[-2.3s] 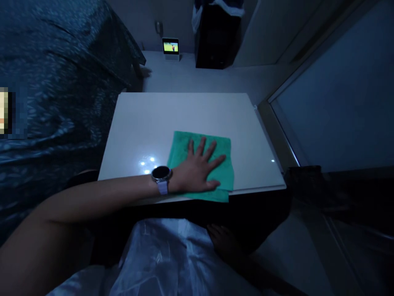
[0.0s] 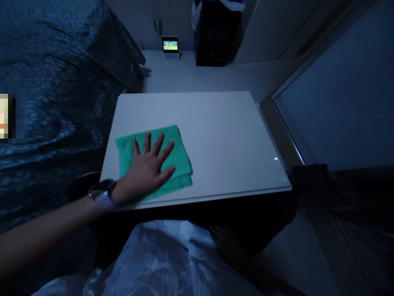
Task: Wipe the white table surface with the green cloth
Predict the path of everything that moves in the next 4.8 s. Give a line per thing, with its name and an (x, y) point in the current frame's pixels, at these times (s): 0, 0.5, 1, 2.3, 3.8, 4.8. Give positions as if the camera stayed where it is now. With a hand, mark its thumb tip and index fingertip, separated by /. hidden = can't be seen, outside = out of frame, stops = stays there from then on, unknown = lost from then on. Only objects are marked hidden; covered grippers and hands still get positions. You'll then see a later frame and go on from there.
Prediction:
green cloth: (154, 163) (128, 130) (127, 126) hidden (154, 101) (132, 114)
left hand: (173, 165)/(171, 142) (143, 124)/(132, 111) (142, 120)/(123, 108) unknown

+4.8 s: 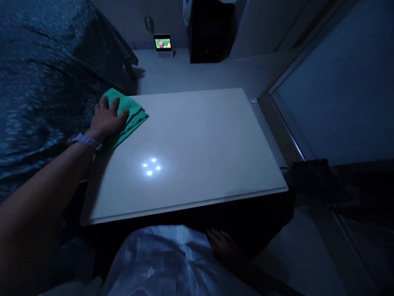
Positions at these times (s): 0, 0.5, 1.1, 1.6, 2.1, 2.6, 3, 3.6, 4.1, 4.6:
green cloth: (121, 118) (213, 101) (173, 114) (115, 134) (249, 132) (175, 127) (114, 160) (225, 139) (217, 143) (113, 175)
left hand: (134, 106)/(114, 100) (230, 96)/(222, 83) (190, 115)/(189, 103) (142, 122)/(126, 113) (268, 141)/(267, 127) (193, 131)/(193, 115) (129, 150)/(118, 133) (243, 149)/(244, 129) (234, 155)/(240, 137) (129, 163)/(125, 147)

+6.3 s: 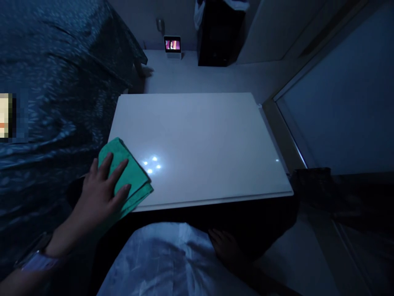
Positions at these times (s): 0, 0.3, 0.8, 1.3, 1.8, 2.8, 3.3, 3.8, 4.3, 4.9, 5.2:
green cloth: hidden (155, 174) (262, 160) (196, 166) (119, 184) (226, 128) (126, 130) (142, 170) (261, 172) (223, 108) (156, 109)

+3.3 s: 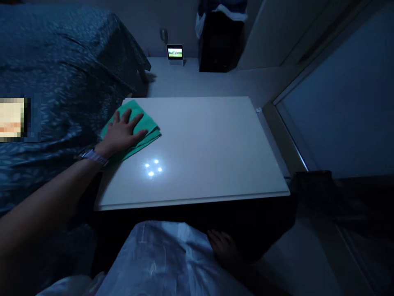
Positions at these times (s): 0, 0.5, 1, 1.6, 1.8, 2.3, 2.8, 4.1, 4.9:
green cloth: (129, 132) (144, 169) (259, 173) (222, 112) (158, 112) (129, 129) (231, 123) (189, 136) (208, 144)
left hand: (148, 129)/(140, 115) (168, 177)/(168, 154) (269, 199)/(284, 177) (241, 118)/(236, 103) (179, 108)/(170, 95) (153, 118)/(133, 112) (254, 133)/(244, 113) (211, 138)/(201, 120) (226, 158)/(225, 136)

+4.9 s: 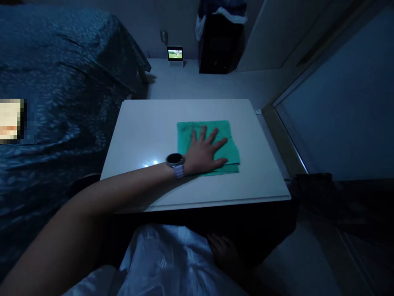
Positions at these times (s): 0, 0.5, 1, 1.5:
green cloth: (207, 147) (124, 157) (237, 149) (231, 152)
left hand: (226, 161)/(225, 139) (146, 152)/(133, 137) (256, 165)/(255, 142) (248, 169)/(250, 147)

